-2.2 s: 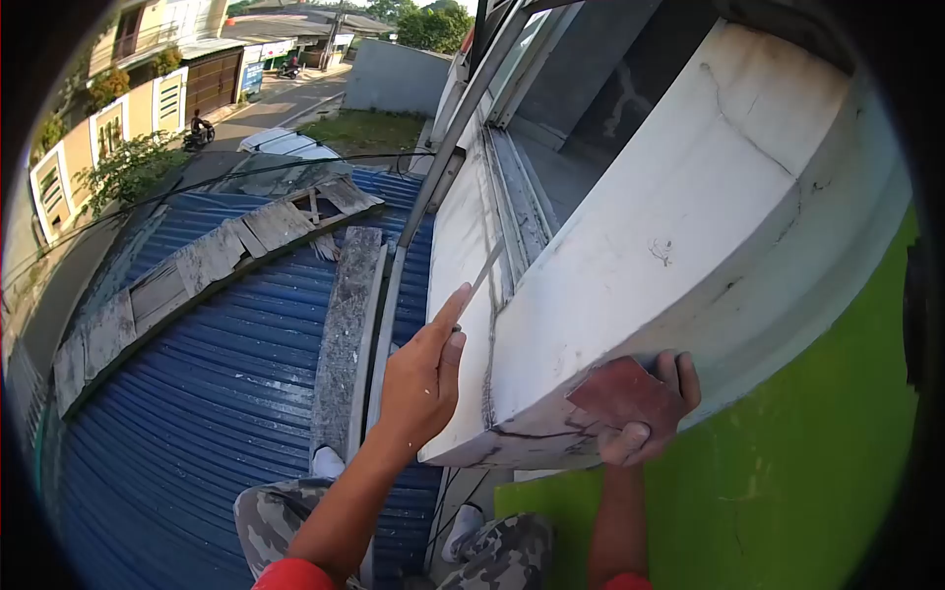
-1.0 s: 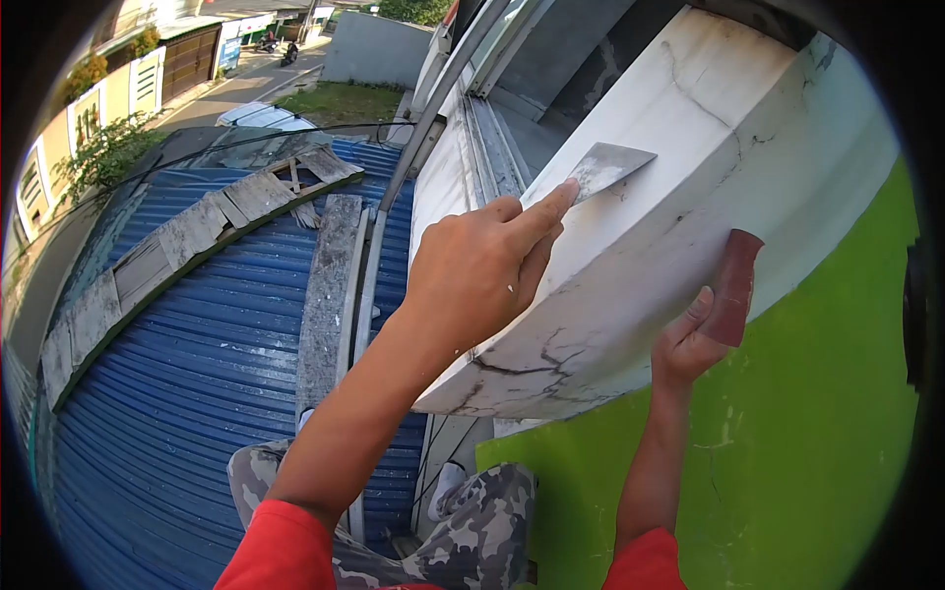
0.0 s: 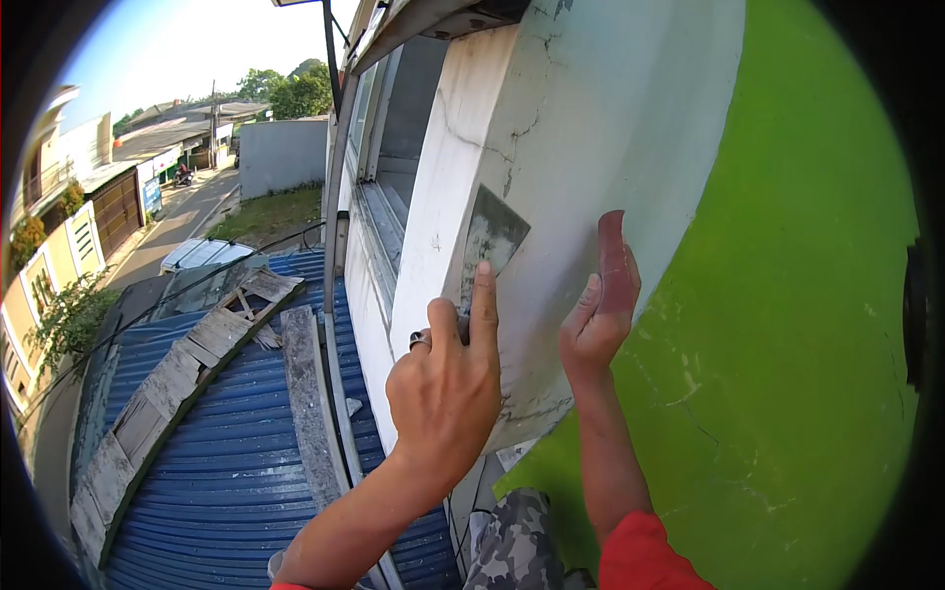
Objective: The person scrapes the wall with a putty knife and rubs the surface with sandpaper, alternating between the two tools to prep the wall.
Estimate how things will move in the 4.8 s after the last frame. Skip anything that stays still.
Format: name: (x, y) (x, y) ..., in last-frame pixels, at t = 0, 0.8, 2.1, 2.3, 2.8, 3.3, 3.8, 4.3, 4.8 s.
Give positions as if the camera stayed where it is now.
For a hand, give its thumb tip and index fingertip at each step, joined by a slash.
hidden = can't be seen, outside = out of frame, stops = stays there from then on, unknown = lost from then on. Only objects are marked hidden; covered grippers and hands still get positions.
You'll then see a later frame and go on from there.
metal putty knife: (489, 251) (477, 290) (405, 358) (402, 376) (396, 403) (406, 371) (409, 385) (419, 404) (427, 354)
red sandpaper sheet with pale backing: (613, 263) (590, 86) (572, 171) (498, 337) (586, 265) (600, 144) (553, 217) (557, 232) (550, 240)
left hand: (463, 342)/(478, 265) (437, 375)/(469, 309) (388, 407)/(394, 369) (381, 421)/(394, 387) (383, 443)/(391, 411) (391, 417)/(395, 386) (391, 418)/(396, 388) (415, 447)/(415, 415) (418, 416)/(424, 372)
right hand: (599, 274)/(612, 234) (566, 116)/(571, 73) (548, 202)/(556, 162) (495, 364)/(482, 328) (574, 286)/(583, 253) (587, 167)/(588, 132) (544, 245)/(540, 205) (544, 248)/(543, 208) (531, 260)/(541, 215)

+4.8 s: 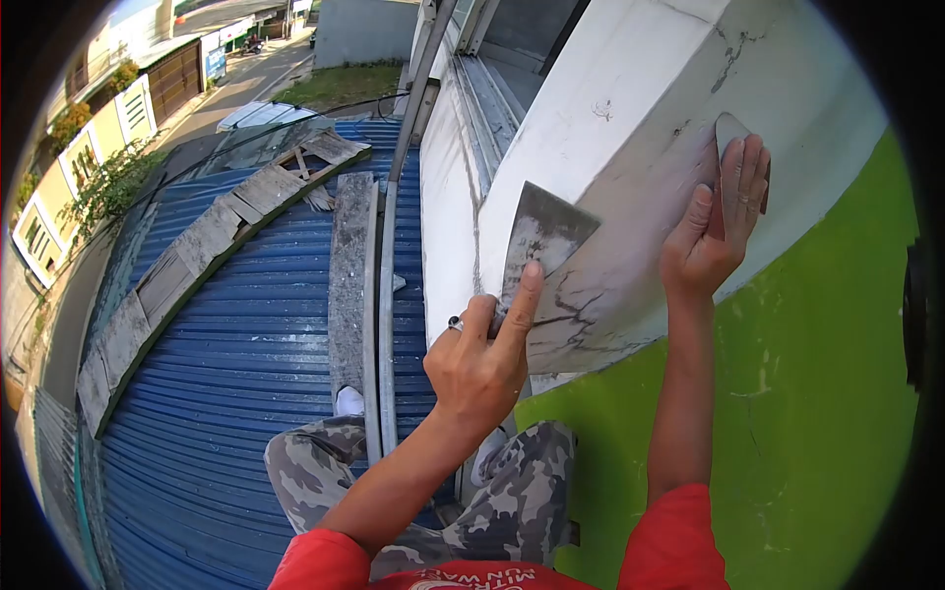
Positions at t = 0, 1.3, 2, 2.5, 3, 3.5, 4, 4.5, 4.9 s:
metal putty knife: (539, 248) (459, 290) (469, 249) (451, 298) (453, 310) stops
red sandpaper sheet with pale backing: (732, 170) (582, 259) (642, 183) (533, 299) (475, 354) (528, 345) (595, 321) (710, 271) (701, 268)
left hand: (501, 322)/(534, 270) (444, 338)/(453, 299) (446, 297)/(461, 261) (434, 340)/(443, 309) (429, 347)/(440, 320) (425, 346)/(437, 319) (427, 345)/(440, 317) (429, 351)/(443, 323) (422, 347)/(435, 314)
right hand: (704, 182)/(729, 137) (574, 275)/(553, 231) (602, 218)/(627, 158) (514, 322)/(502, 283) (478, 368)/(456, 341) (517, 356)/(527, 323) (567, 335)/(591, 303) (683, 276)/(711, 250) (673, 274)/(700, 245)

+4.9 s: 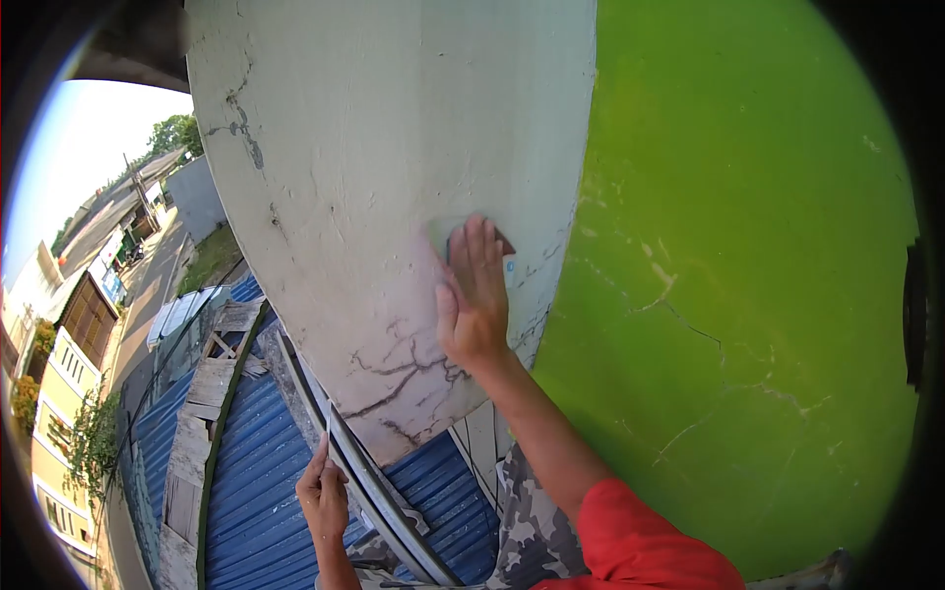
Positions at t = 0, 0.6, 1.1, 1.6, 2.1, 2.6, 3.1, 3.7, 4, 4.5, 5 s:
metal putty knife: (328, 425) (343, 376) (310, 339) (271, 341) (285, 361) (342, 395) (365, 387) (392, 415) (376, 425) (403, 451) (434, 481)
red sandpaper sheet with pale backing: (470, 251) (518, 152) (438, 159) (374, 210) (400, 205) outside outside (565, 189) (522, 331) (491, 419) (448, 512)
left hand: (326, 463)/(321, 433) (345, 436)/(350, 398) (324, 403)/(245, 357) (292, 405)/(220, 370) (292, 422)/(238, 382) (327, 441)/(324, 433) (340, 443)/(336, 426) (361, 460)/(362, 448) (356, 469)/(355, 458) (401, 484)/(403, 470) (429, 509)/(435, 504)
right hand: (441, 283)/(456, 231) (484, 168)/(511, 122) (407, 222)/(408, 151) (377, 240)/(350, 170) (396, 242)/(371, 180) (508, 20)/outside outside (534, 240)/(531, 234) (507, 336)/(527, 312) (491, 417)/(481, 431) (457, 481)/(456, 474)

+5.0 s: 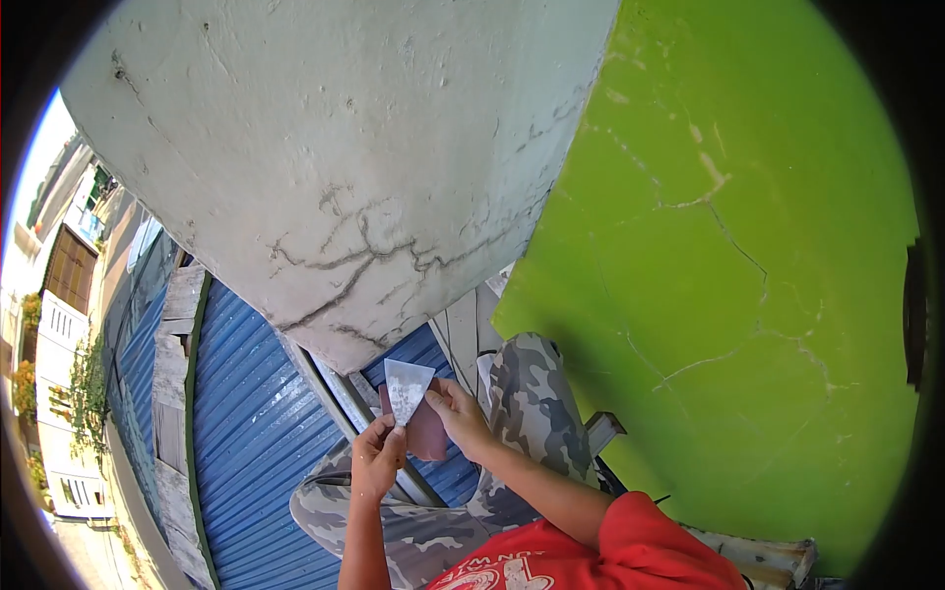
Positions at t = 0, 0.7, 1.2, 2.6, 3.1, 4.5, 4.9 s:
metal putty knife: (405, 394) (464, 331) (488, 284) (501, 277) (491, 260) (507, 242) (526, 247)
red sandpaper sheet with pale backing: (422, 429) (399, 398) (383, 409) (456, 212) (417, 241) (415, 160) (455, 183)
left hand: (399, 430)/(406, 422) (404, 412)/(403, 398) (381, 415)/(384, 401) (469, 252)/(490, 213) (431, 271)/(453, 235) (417, 195)/(466, 152) (463, 218)/(495, 181)
right hand: (432, 393)/(431, 382) (446, 351)/(465, 328) (480, 290)/(485, 277) (495, 290)/(496, 278) (487, 267)/(498, 250) (498, 259)/(505, 244) (516, 257)/(520, 248)

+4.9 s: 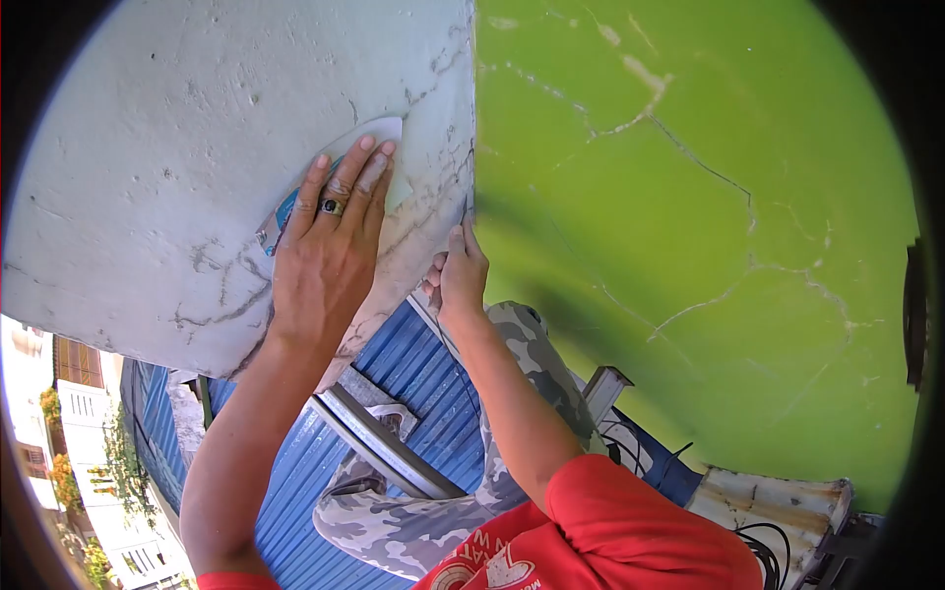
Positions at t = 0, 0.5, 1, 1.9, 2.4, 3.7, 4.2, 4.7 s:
metal putty knife: (467, 217) (467, 228) (402, 259) (405, 227) (459, 153) (442, 185) (442, 166) (413, 158)
red sandpaper sheet with pale backing: (337, 184) (344, 248) (341, 270) (266, 223) (243, 186) (259, 235) (253, 229) (185, 203)
left hand: (356, 219)/(382, 166) (363, 285)/(377, 232) (347, 293)/(369, 243) (293, 258)/(303, 194) (270, 228)/(287, 152) (282, 272)/(299, 208) (273, 259)/(291, 189) (216, 243)/(222, 158)
right hand: (456, 232)/(463, 218) (454, 245)/(461, 229) (404, 277)/(419, 244) (406, 248)/(420, 217) (451, 177)/(459, 162) (431, 208)/(444, 185) (434, 181)/(447, 161) (411, 173)/(424, 130)

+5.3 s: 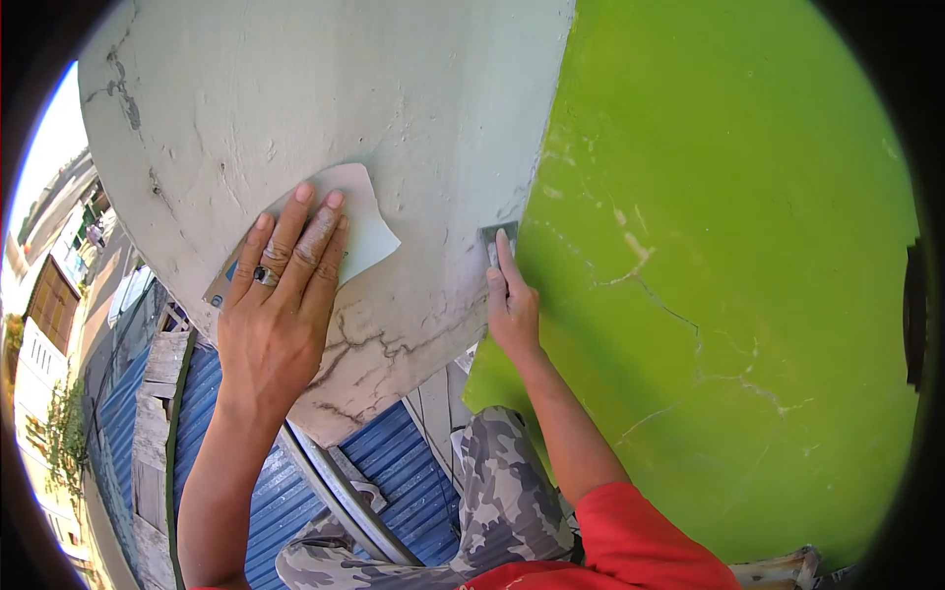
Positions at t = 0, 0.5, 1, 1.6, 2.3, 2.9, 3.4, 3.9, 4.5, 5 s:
metal putty knife: (499, 246) (494, 252) (520, 135) (441, 272) (420, 272) (405, 255) (394, 296) (395, 292) (377, 364) (361, 393)
red sandpaper sheet with pale backing: (307, 236) (286, 245) (278, 235) (240, 254) (239, 282) (240, 284) (238, 285) (231, 249) (283, 353) (279, 392)
left hand: (315, 277)/(337, 220) (305, 285)/(322, 229) (293, 284)/(314, 229) (253, 304)/(270, 237) (253, 321)/(265, 262) (247, 324)/(261, 263) (252, 325)/(263, 267) (251, 296)/(262, 226) (293, 387)/(302, 340) (294, 410)/(283, 377)
right hand: (494, 270)/(501, 236) (496, 260)/(505, 225) (516, 163)/(527, 125) (437, 295)/(440, 254) (414, 307)/(418, 262) (400, 286)/(406, 233) (392, 309)/(394, 262) (390, 321)/(394, 276) (376, 385)/(365, 357) (364, 409)/(343, 387)

